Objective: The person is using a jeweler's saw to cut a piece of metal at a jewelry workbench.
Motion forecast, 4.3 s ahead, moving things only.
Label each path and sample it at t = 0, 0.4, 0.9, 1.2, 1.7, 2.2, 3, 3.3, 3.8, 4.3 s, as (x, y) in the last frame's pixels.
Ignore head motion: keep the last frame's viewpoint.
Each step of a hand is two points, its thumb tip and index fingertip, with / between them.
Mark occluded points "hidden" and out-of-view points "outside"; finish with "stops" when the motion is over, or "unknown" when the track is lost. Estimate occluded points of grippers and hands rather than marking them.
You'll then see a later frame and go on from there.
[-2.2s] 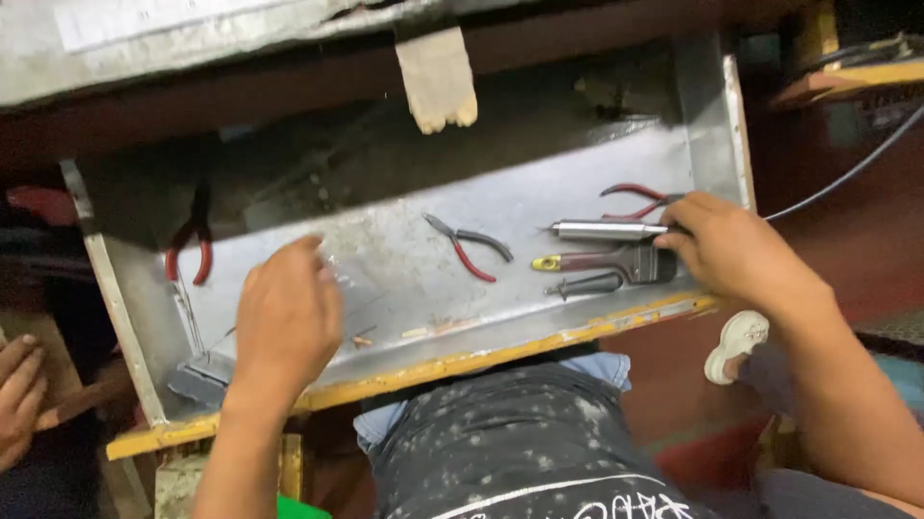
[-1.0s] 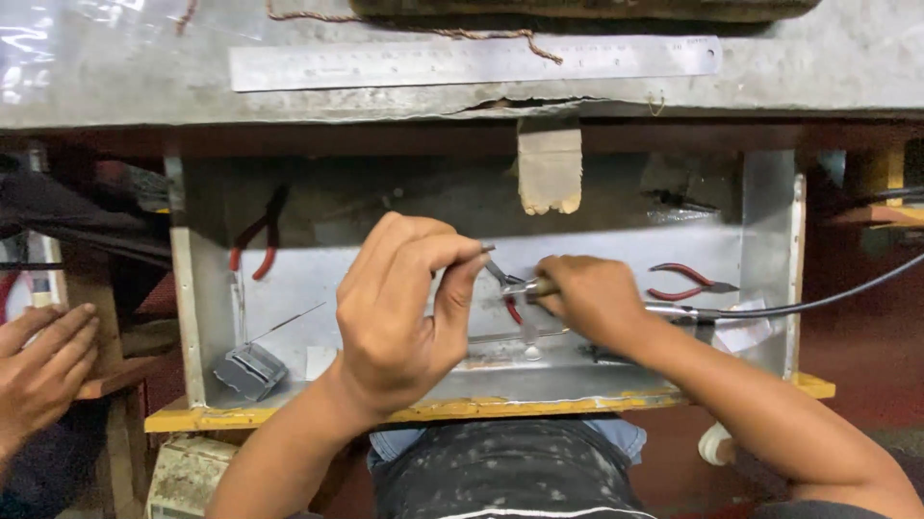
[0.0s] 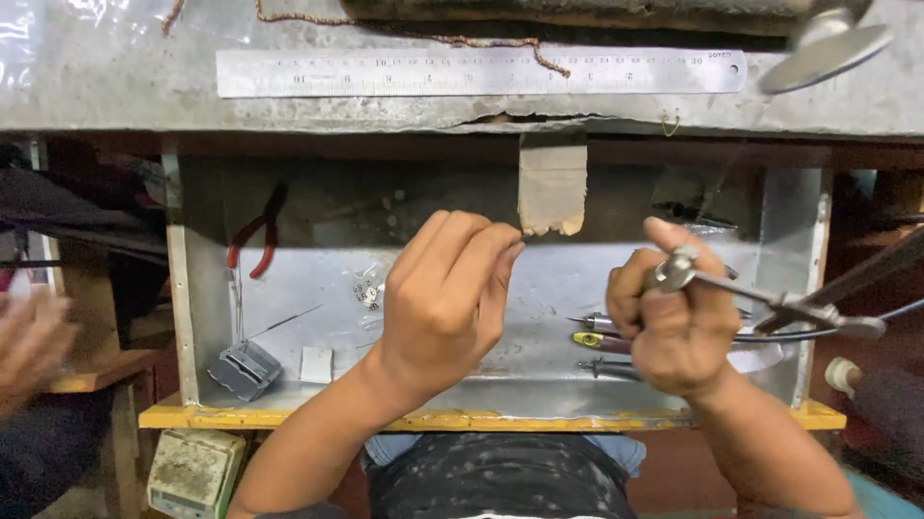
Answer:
jeweler's saw: (852, 288) (625, 248) (506, 256) (504, 251) (533, 253) (535, 244) (512, 236) stops
small metal piece: (520, 236) (533, 223) (538, 215) (539, 210) hidden hidden (540, 207) stops
left hand: (509, 238)/(510, 242) (521, 226)/(521, 230) (520, 220)/(526, 227) (512, 223)/(526, 226) (521, 225)/(525, 221) (525, 226)/(527, 222) (524, 214)/(520, 240) (526, 216)/(524, 235) (531, 222)/(524, 241) (528, 223)/(525, 235)
right hand: (662, 289)/(657, 230) (572, 329)/(574, 282) (557, 310)/(559, 267) (555, 307)/(555, 265) (553, 312)/(561, 275) (552, 306)/(562, 269) (551, 305)/(559, 266) (551, 305)/(559, 263) (558, 297)/(556, 258) (554, 294)/(559, 256)

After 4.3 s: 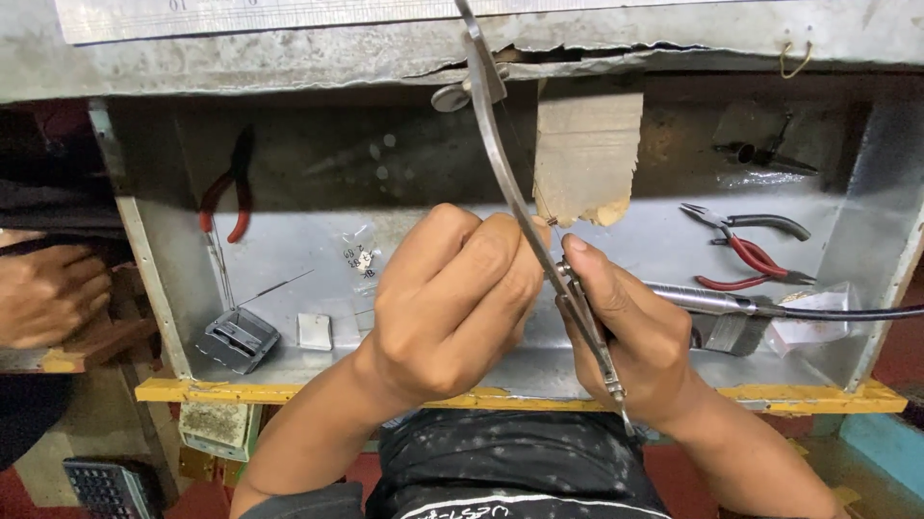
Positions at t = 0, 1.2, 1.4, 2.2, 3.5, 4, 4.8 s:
jeweler's saw: (517, 209) (473, 250) (486, 225) (537, 201) (539, 237) (529, 248) (518, 235)
left hand: (533, 250)/(530, 253) (521, 248)/(532, 247) (537, 253)/(537, 243) (522, 246)/(532, 238) (502, 254)/(516, 258) (508, 263)/(521, 255) (501, 253)/(518, 273)
right hand: (571, 289)/(581, 251) (595, 307)/(576, 268) (570, 298)/(554, 272) (565, 298)/(557, 270) (563, 275)/(553, 249) (558, 268)/(571, 259) (558, 269)/(559, 249)

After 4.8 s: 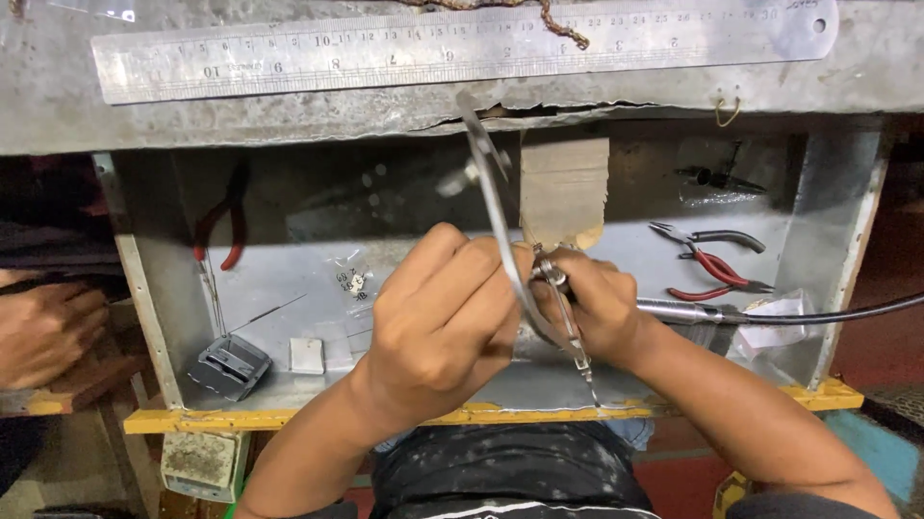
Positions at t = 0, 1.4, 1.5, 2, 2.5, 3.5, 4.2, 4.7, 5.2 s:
jeweler's saw: (505, 257) (533, 283) (500, 259) (487, 239) (488, 241) (496, 221) (547, 279) (530, 276) (509, 255)
left hand: (501, 274)/(514, 290) (493, 282)/(496, 310) (506, 287)/(525, 267) (505, 292)/(524, 277) (512, 281)/(512, 283) (498, 276)/(502, 298) (502, 269)/(512, 267) (498, 266)/(483, 308) (517, 280)/(500, 300)
right hand: (543, 286)/(543, 268) (556, 312)/(549, 285) (550, 299)/(542, 265) (545, 295)/(543, 261) (558, 304)/(547, 264) (551, 299)/(542, 265) (571, 314)/(560, 294) (560, 311)/(554, 280) (555, 305)/(548, 272)

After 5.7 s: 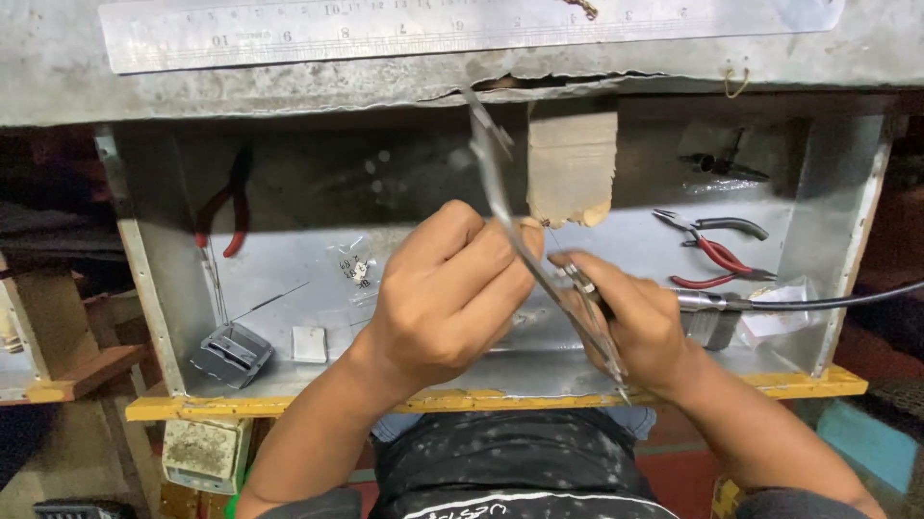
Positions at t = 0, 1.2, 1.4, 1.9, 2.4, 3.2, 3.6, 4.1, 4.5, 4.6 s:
jeweler's saw: (513, 238) (504, 239) (535, 263) (535, 257) (537, 253) (488, 224) (508, 233) (533, 249) (482, 206) (502, 221)
left hand: (540, 232)/(515, 262) (512, 248)/(531, 241) (525, 231)/(488, 292) (499, 237)/(486, 290) (502, 238)/(487, 289) (510, 242)/(535, 244) (525, 245)/(515, 267) (505, 236)/(499, 273) (515, 242)/(512, 264) (517, 242)/(522, 253)
right hand: (570, 293)/(562, 260) (568, 294)/(557, 259) (588, 311)/(575, 281) (575, 301)/(570, 269) (583, 317)/(575, 285) (564, 281)/(558, 243) (567, 285)/(563, 254) (577, 302)/(568, 273) (566, 277)/(555, 246) (572, 286)/(560, 253)

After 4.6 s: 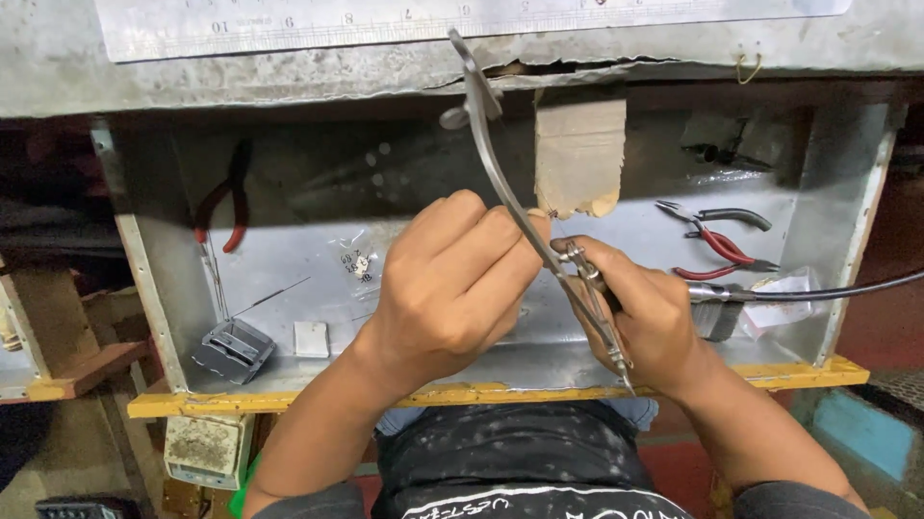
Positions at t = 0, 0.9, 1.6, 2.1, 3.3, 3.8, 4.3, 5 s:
jeweler's saw: (513, 209) (506, 202) (603, 311) (672, 334) (671, 170) stops
left hand: (529, 230)/(532, 242) (532, 248)/(567, 216) (511, 251)/(513, 243) (377, 195)/(398, 192) (384, 180)/(395, 169) (422, 200)/(436, 199) (439, 204)/(462, 206) (478, 201)/(505, 196)
right hand: (578, 277)/(566, 243) (582, 280)/(572, 234) (618, 324)/(618, 297) (706, 303)/(696, 284) (530, 241)/(535, 248) (707, 200)/(728, 216) (732, 192)/(753, 190) (740, 194)/(756, 163)

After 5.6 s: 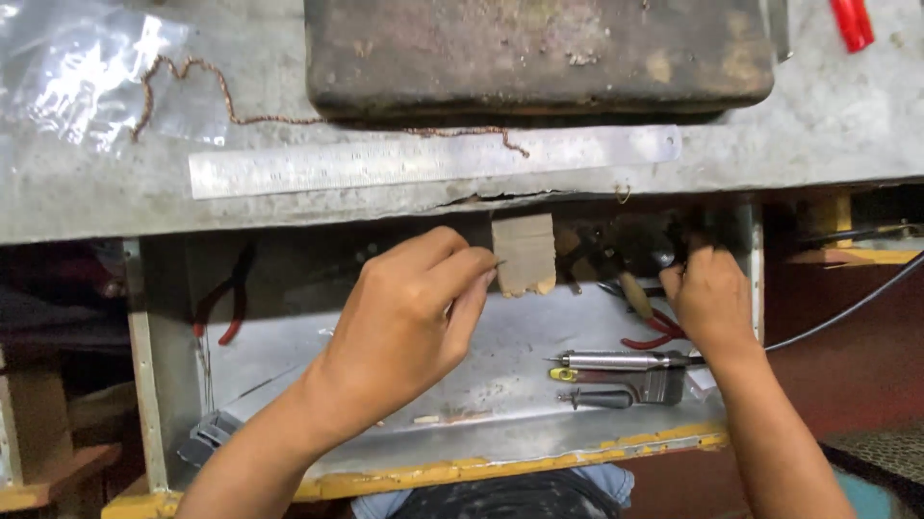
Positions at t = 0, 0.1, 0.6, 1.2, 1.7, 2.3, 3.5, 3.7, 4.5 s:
jeweler's saw: (595, 252) (595, 252) (595, 252) (595, 252) (595, 252) (595, 252) (595, 252) (601, 249) (630, 317)
small metal piece: (500, 262) (500, 262) (499, 260) (497, 253) (495, 250) (498, 250) (499, 271) (519, 289) (519, 292)
steel spring dividers: hidden hidden (671, 255) (479, 160) (453, 150) (485, 178) (679, 236) (684, 244) (684, 244)
left hand: (478, 272)/(492, 270) (481, 270)/(488, 269) (482, 269)/(489, 264) (479, 259)/(482, 267) (479, 257)/(482, 269) (481, 254)/(486, 265) (475, 273)/(485, 281) (501, 292)/(508, 291) (502, 298)/(513, 302)
right hand: (680, 267)/(700, 271) (687, 268)/(707, 259) (653, 301)/(679, 282) (537, 258)/(553, 242) (537, 256)/(547, 251) (540, 251)/(538, 259) (697, 263)/(720, 265) (616, 283)/(649, 285) (609, 378)/(601, 335)

